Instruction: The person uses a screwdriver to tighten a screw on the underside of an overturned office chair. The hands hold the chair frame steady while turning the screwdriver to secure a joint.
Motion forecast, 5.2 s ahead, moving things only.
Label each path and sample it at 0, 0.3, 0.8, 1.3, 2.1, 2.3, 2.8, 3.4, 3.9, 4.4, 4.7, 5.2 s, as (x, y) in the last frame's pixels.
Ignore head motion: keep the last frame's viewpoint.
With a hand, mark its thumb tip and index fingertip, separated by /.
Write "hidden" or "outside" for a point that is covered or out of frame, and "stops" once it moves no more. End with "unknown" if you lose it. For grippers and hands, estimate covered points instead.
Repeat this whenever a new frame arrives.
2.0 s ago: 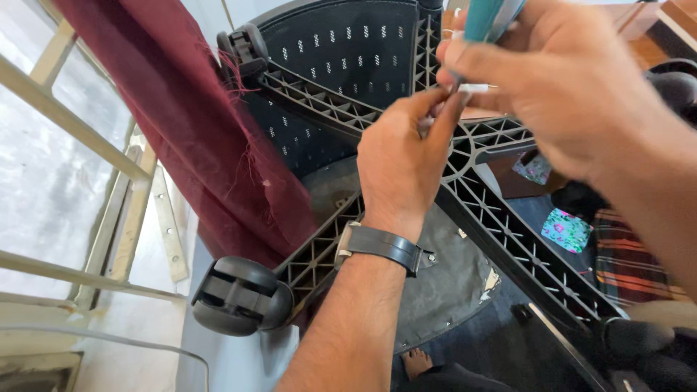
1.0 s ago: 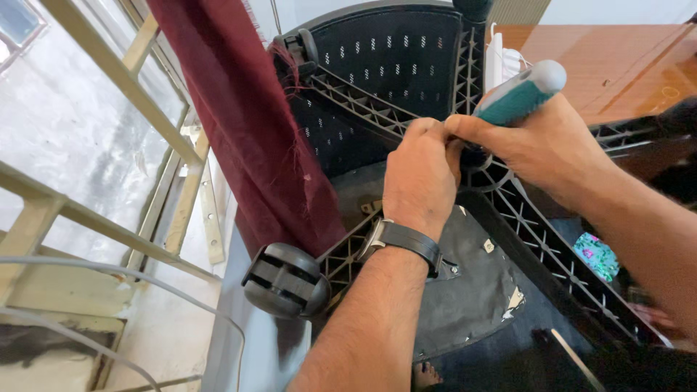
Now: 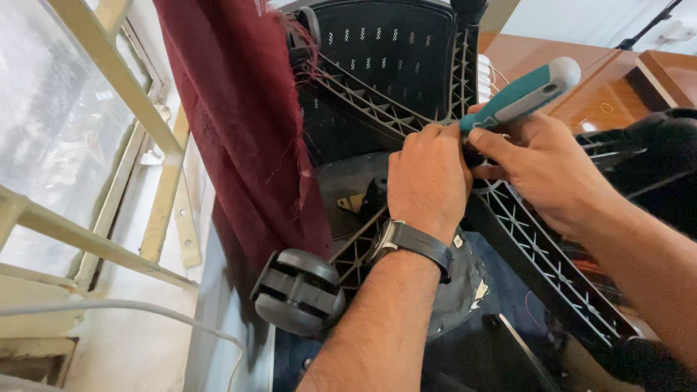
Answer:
teal and grey screwdriver: (509, 105) (504, 108) (513, 106) (515, 104) (500, 104) (497, 107) (506, 115) (499, 112) (505, 123) (498, 117) (506, 115) (497, 112)
left hand: (458, 150)/(459, 134) (456, 148)/(460, 143) (455, 136)/(457, 135) (460, 137)/(465, 121) (458, 146)/(463, 136) (465, 142)/(458, 131) (464, 144)/(458, 139) (460, 144)/(459, 136) (461, 149)/(458, 140) (454, 150)/(456, 145) (462, 142)/(462, 134) (460, 144)/(461, 134)
right hand: (473, 131)/(466, 118) (464, 138)/(458, 114) (461, 131)/(455, 126) (465, 137)/(462, 108) (462, 138)/(453, 115) (468, 145)/(470, 140) (466, 146)/(463, 123) (466, 144)/(457, 124) (470, 151)/(467, 129) (461, 142)/(454, 112) (464, 143)/(462, 122) (467, 144)/(460, 120)

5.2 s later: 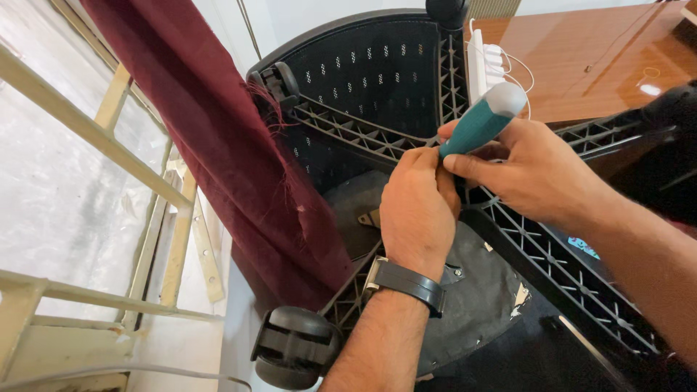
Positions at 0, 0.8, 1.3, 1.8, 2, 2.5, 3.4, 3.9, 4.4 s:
teal and grey screwdriver: (476, 125) (482, 129) (493, 122) (476, 142) (475, 138) (485, 134) (478, 125) (471, 127) (477, 122)
right hand: (450, 163)/(444, 137) (460, 172)/(470, 166) (459, 164)/(471, 165) (431, 171)/(427, 125) (451, 174)/(461, 152) (442, 169)/(440, 135) (445, 165)/(438, 135) (447, 165)/(443, 142) (453, 162)/(453, 143)

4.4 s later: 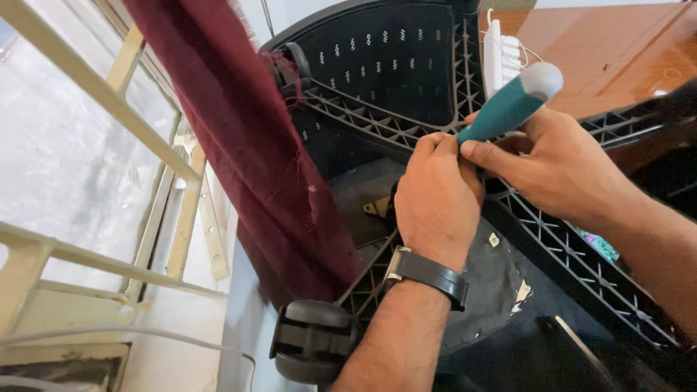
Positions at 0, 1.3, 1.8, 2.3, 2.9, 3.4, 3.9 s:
teal and grey screwdriver: (501, 111) (531, 102) (531, 100) (530, 96) (537, 103) (527, 113) (539, 109)
left hand: (464, 153)/(459, 144) (473, 149)/(465, 140) stops
right hand: (473, 152)/(471, 132) (485, 138)/(498, 127) (496, 134)/(493, 110) (491, 139)/(501, 126) (488, 139)/(487, 133) (480, 145)/(495, 93) (487, 142)/(486, 125)

